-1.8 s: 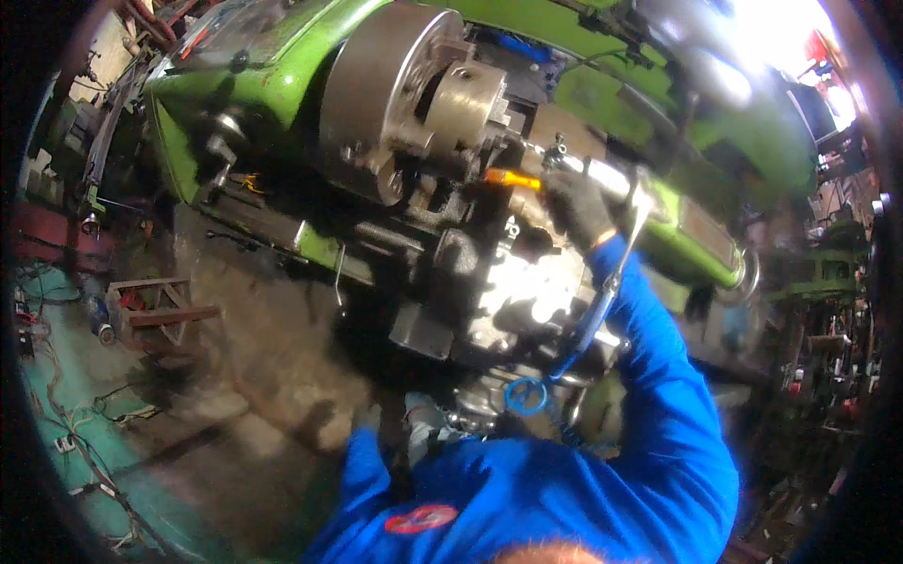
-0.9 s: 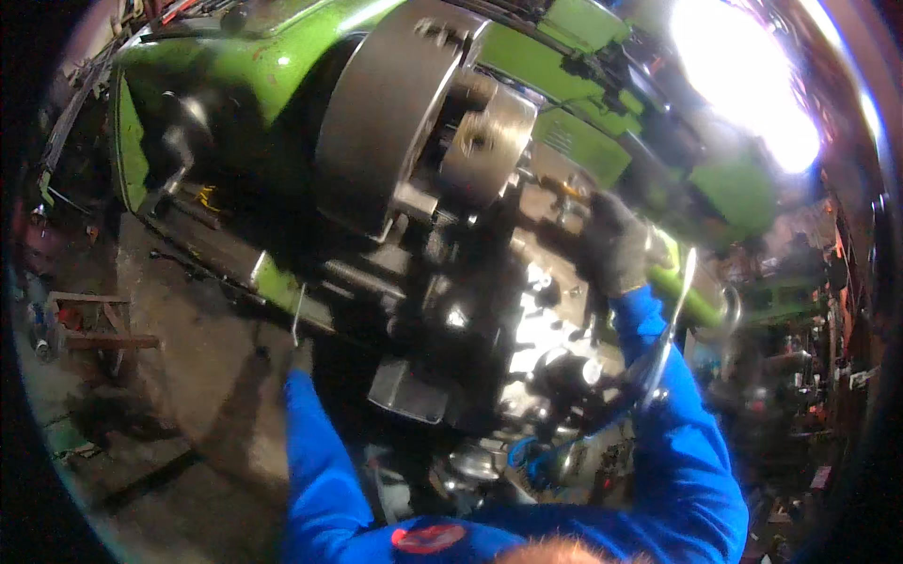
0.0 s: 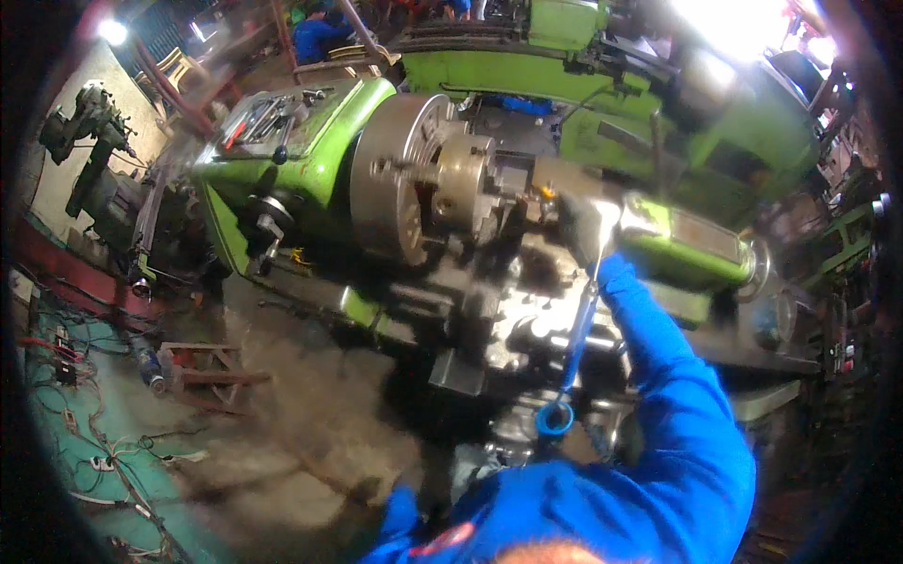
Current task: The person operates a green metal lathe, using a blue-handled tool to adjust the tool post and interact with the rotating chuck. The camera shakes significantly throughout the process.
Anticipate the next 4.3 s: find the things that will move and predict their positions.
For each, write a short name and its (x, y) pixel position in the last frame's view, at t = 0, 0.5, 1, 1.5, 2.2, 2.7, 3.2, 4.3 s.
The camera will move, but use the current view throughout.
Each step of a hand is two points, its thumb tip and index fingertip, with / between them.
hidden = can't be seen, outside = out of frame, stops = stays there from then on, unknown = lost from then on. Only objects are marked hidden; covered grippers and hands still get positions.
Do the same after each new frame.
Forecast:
small orange-handled brush: (547, 193) (540, 191) (541, 190) (576, 201) (538, 189) (535, 192) (535, 192) (553, 273)
left hand: (422, 460)/(407, 451) (425, 467)/(412, 463) (429, 474)/(414, 471) (391, 323)/(365, 313) (412, 413)/(388, 402) (423, 471)/(405, 466) (424, 461)/(406, 453) (428, 484)/(413, 477)
right hand: (560, 219)/(559, 195) (554, 199)/(553, 187) (550, 195)/(551, 188) (603, 213)/(603, 207) (558, 192)/(561, 184) (556, 173)/(556, 170) (553, 201)/(553, 188) (575, 272)/(568, 263)

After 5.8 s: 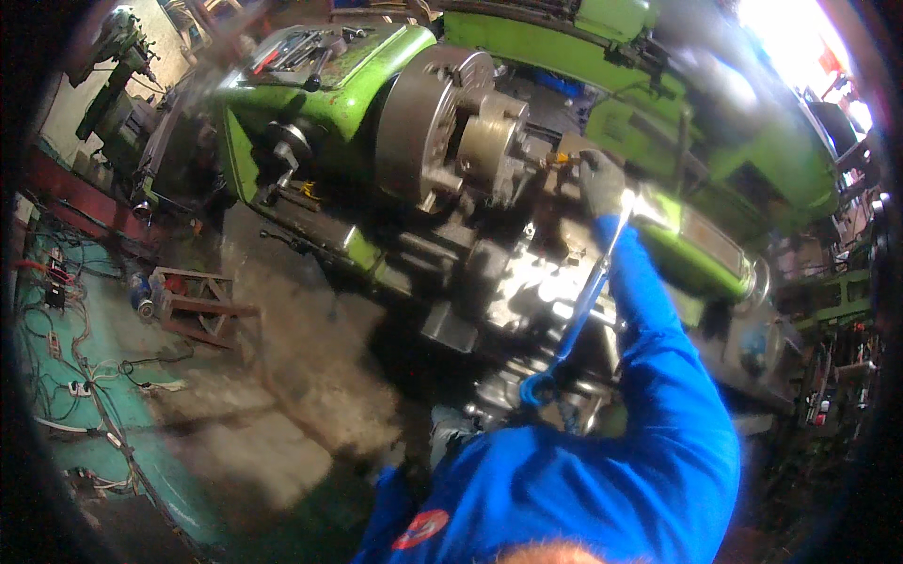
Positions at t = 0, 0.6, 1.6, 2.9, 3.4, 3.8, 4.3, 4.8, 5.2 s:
small orange-handled brush: (560, 158) (561, 165) (538, 173) (557, 152) (561, 154) (563, 186) (564, 229) hidden hidden
left hand: (403, 445)/(393, 438) (399, 440)/(390, 434) (401, 444)/(395, 438) (402, 453)/(399, 448) (403, 453)/(400, 448) (396, 454)/(394, 449) (392, 460)/(392, 456) (387, 465)/(387, 461) (400, 452)/(401, 449)
right hand: (583, 160)/(585, 152) (575, 174)/(577, 158) (553, 200)/(553, 167) (573, 139)/(577, 135) (571, 152)/(574, 147) (583, 217)/(587, 201) (580, 233)/(585, 229) (567, 235)/(570, 236) (586, 245)/(592, 220)

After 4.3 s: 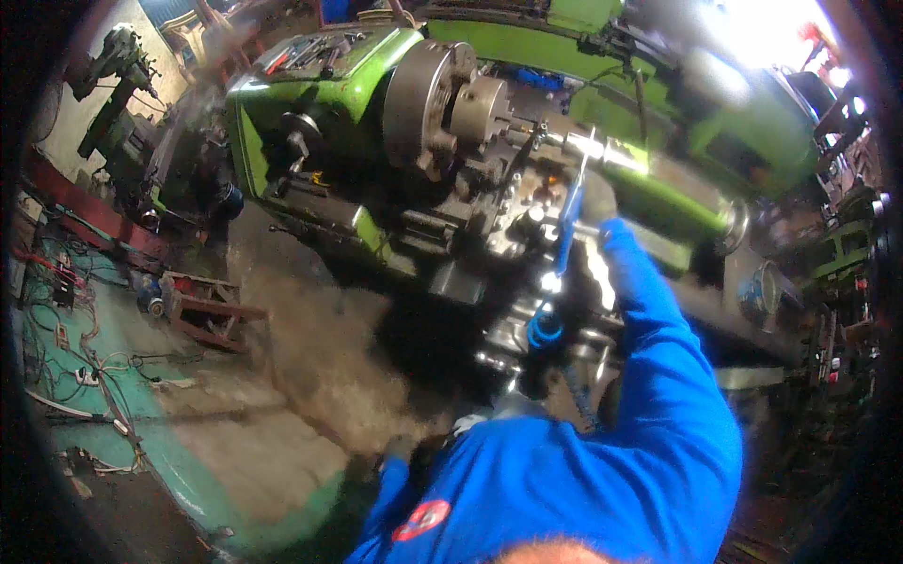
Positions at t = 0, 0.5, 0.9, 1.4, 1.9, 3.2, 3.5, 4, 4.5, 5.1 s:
small orange-handled brush: (552, 182) hidden hidden hidden (551, 200) (551, 200) (551, 200) (551, 200) hidden hidden
blue air blow gun with long metal nozzle: (570, 216) (570, 216) (570, 216) (570, 216) (570, 216) (584, 213) (625, 221) (760, 281) (572, 156) (543, 161)
bent metal lathe control lever: (381, 250) (381, 250) (381, 250) (381, 250) (381, 250) (389, 245) (386, 245) (389, 272) (399, 258) (399, 258)
left hand: (407, 440)/(407, 437) (401, 445)/(402, 442) (414, 431)/(415, 429) (425, 408)/(424, 409) (415, 357)/(410, 356) (395, 252)/(388, 253) (392, 256)/(387, 254) (405, 300)/(397, 295) (491, 236)/(483, 209) (539, 231)/(526, 209)
right hand: (567, 186)/(571, 184) (556, 191)/(559, 193) (573, 195)/(576, 174) (591, 212)/(592, 197) (598, 224)/(601, 220) (560, 234)/(591, 229) (601, 227)/(631, 205) (772, 273)/(758, 265) (561, 157)/(567, 150) (534, 167)/(544, 162)

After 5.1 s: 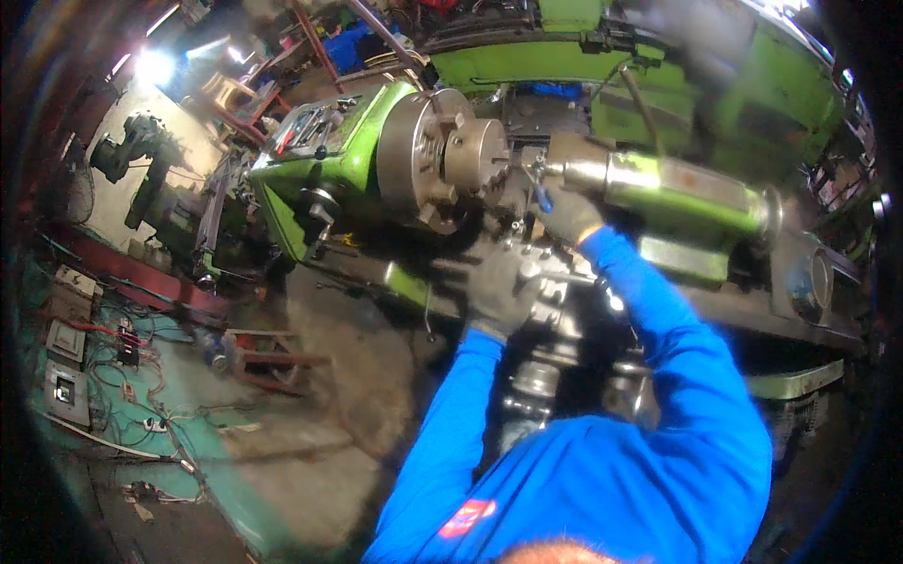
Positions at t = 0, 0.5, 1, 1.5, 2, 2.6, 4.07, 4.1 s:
blue air blow gun with long metal nozzle: (542, 197) (540, 199) (539, 197) (540, 190) (551, 178) (542, 195) stops

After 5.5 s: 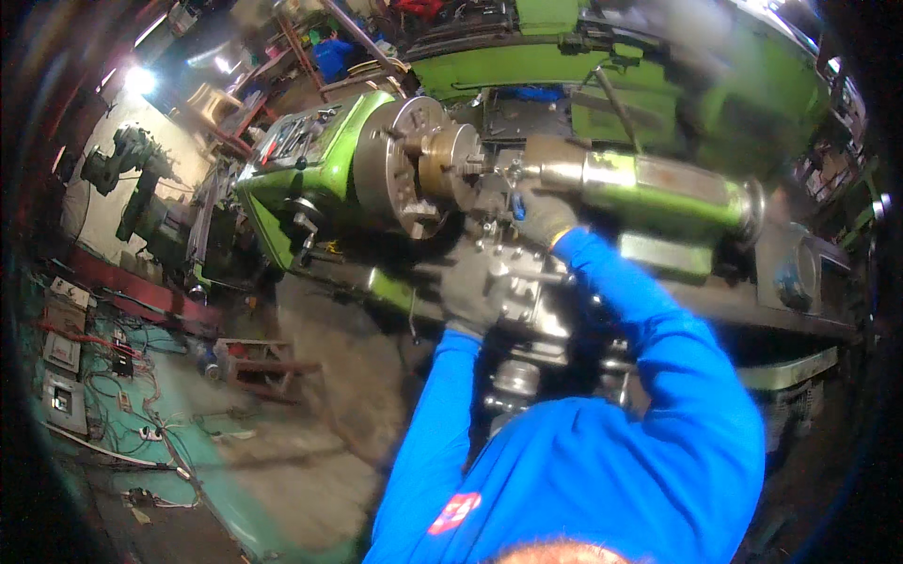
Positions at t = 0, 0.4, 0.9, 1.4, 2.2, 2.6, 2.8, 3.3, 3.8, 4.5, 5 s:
blue air blow gun with long metal nozzle: (516, 206) (515, 204) (525, 199) (521, 198) (516, 201) (519, 205) (517, 204) (521, 204) (520, 199) (527, 197) (558, 246)
left hand: (510, 277)/(496, 259) (510, 276)/(497, 260) (515, 276)/(498, 258) (512, 278)/(496, 259) (510, 276)/(498, 261) (511, 278)/(495, 260) (508, 276)/(495, 257) (513, 276)/(499, 261) (514, 278)/(498, 254) (494, 283)/(474, 255) (423, 325)/(412, 332)
right hand: (511, 214)/(526, 205) (511, 213)/(524, 202) (513, 209)/(526, 195) (510, 210)/(521, 194) (512, 212)/(527, 197) (517, 215)/(529, 201) (518, 214)/(529, 201) (521, 221)/(530, 202) (520, 209)/(530, 191) (520, 209)/(532, 188) (545, 258)/(568, 217)

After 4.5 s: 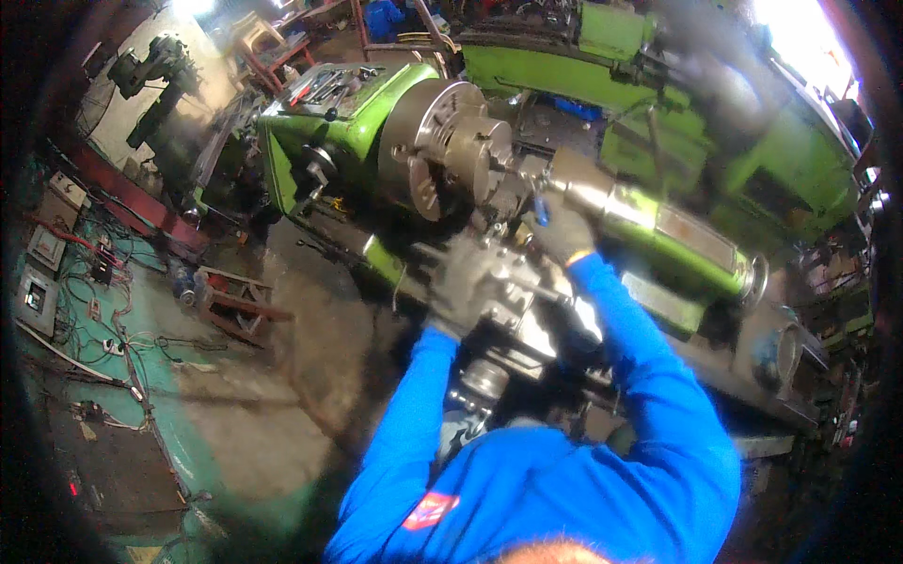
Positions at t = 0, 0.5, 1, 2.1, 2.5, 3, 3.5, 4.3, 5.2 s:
small orange-handled brush: hidden (531, 250) (531, 250) (531, 250) (531, 250) (536, 242) (542, 234) (540, 230) (542, 167)
blue air blow gun with long metal nozzle: (540, 209) (563, 267) (538, 277) (526, 272) stops
left hand: (488, 285)/(475, 252) (402, 305)/(390, 308) (393, 275)/(399, 277) (407, 295)/(394, 285) (398, 298)/(392, 287) (405, 330)/(395, 321) (403, 334)/(392, 320) (401, 325)/(389, 321) (391, 283)/(397, 279)
right hand: (531, 218)/(547, 201) (546, 275)/(579, 241) (520, 286)/(562, 255) (592, 268)/(614, 253) (553, 244)/(578, 242) (531, 257)/(548, 257) (568, 248)/(567, 244) (568, 233)/(567, 233) (568, 171)/(568, 166)

